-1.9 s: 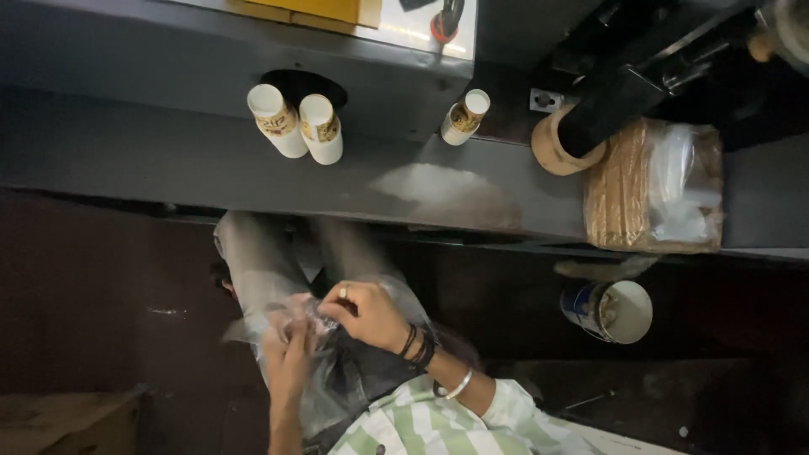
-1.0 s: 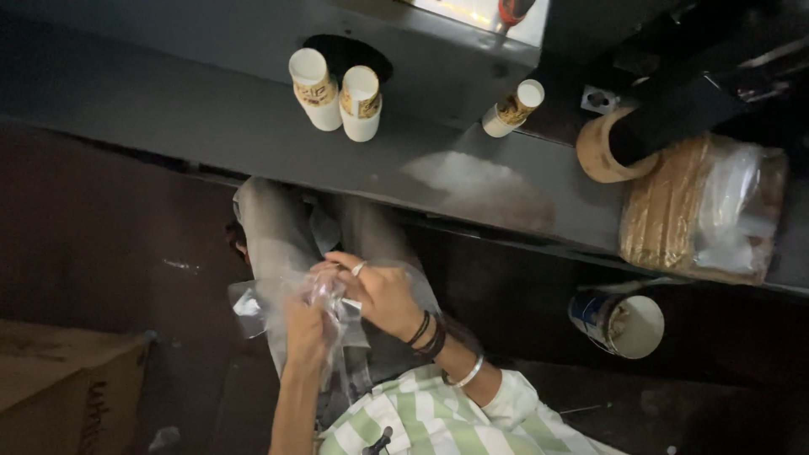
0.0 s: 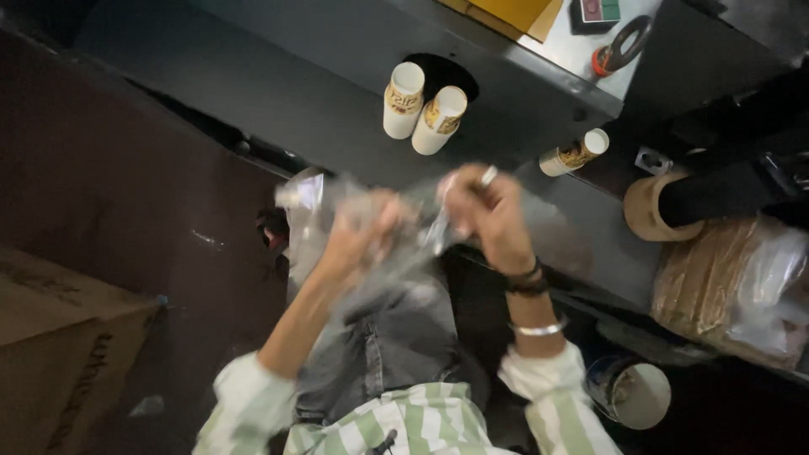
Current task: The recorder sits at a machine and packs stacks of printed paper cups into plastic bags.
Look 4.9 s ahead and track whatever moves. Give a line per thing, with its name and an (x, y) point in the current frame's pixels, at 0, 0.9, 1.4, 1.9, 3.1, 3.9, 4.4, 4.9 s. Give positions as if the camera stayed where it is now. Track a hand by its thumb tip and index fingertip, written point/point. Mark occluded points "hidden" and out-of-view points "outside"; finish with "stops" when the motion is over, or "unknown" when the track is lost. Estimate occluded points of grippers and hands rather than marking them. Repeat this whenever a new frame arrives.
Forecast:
clear plastic bag: (379, 240) (332, 313) (309, 303) hidden hidden hidden hidden hidden
stack of printed paper cups: (439, 121) (359, 365) (362, 363) hidden hidden hidden hidden hidden
clear plastic bag: hidden hidden hidden hidden (659, 279) (539, 280) (416, 295) (442, 266)
left hand: (395, 214)/(405, 224) (361, 319)/(363, 308) (334, 311)/(338, 296) unknown
right hand: (452, 194)/(448, 194) (366, 328)/(363, 345) (351, 323)/(343, 290) (347, 296)/(343, 263) (719, 355)/(710, 336) (589, 312)/(592, 292) (436, 280)/(437, 268) (537, 258)/(534, 261)

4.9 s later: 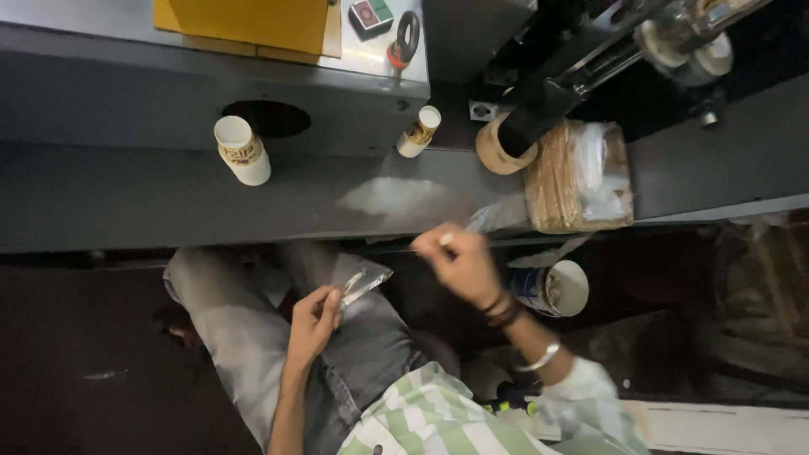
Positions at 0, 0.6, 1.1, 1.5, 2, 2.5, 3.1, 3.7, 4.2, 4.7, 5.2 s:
clear plastic bag: (359, 286) (315, 271) (304, 269) (300, 273) (297, 280) (302, 283) (311, 285) (311, 285) (306, 284) (305, 317) (313, 351)
stack of printed paper cups: (418, 133) (418, 133) (418, 133) (418, 133) (395, 168) (303, 173) (278, 167) stops
short stack of printed paper cups: hidden hidden (587, 29) (441, 107) (419, 146) (311, 146) (285, 132) (384, 160) (409, 155) stops
left hand: (337, 293)/(346, 296) (324, 278)/(326, 277) (314, 279)/(322, 291) (309, 284)/(318, 293) (308, 289)/(312, 297) (311, 293)/(315, 298) (318, 296)/(320, 294) (319, 295)/(321, 295) (311, 293)/(311, 297) (279, 335)/(301, 338) (294, 336)/(307, 332)
right hand: (425, 239)/(425, 242) (712, 11)/outside (534, 68)/(579, 22) (436, 134)/(436, 84) (384, 186)/(411, 147) (291, 179)/(303, 142) (265, 170)/(279, 122) (368, 180)/(404, 144) (380, 186)/(421, 155) (311, 284)/(310, 288) (309, 305)/(306, 313)

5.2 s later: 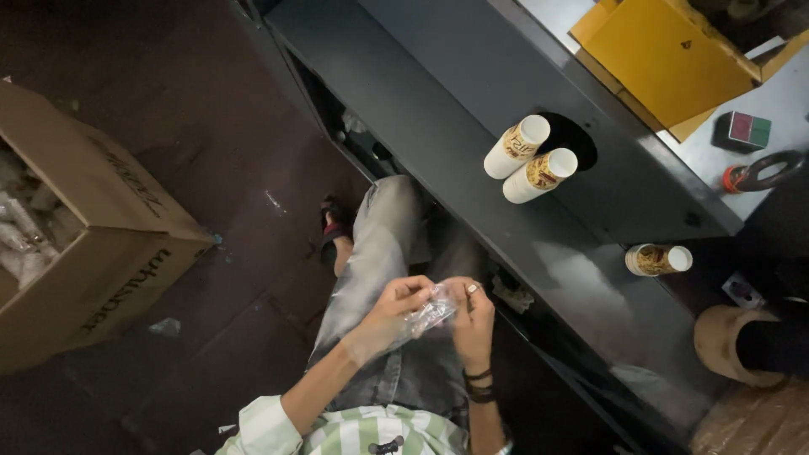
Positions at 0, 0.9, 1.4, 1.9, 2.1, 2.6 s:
clear plastic bag: (425, 315) (447, 255) (569, 229) (409, 363) (386, 388) (378, 366)
stack of printed paper cups: (538, 176) (538, 176) (540, 245) (403, 365) (378, 394) (385, 371)
left hand: (429, 292)/(437, 299) (508, 262)/(483, 270) (497, 239)/(504, 249) (440, 311)/(444, 324) (420, 328)/(422, 333) (382, 344)/(378, 346)
right hand: (456, 284)/(446, 286) (528, 266)/(525, 257) (538, 251)/(548, 240) (459, 336)/(438, 332) (422, 373)/(411, 372) (417, 290)/(406, 296)

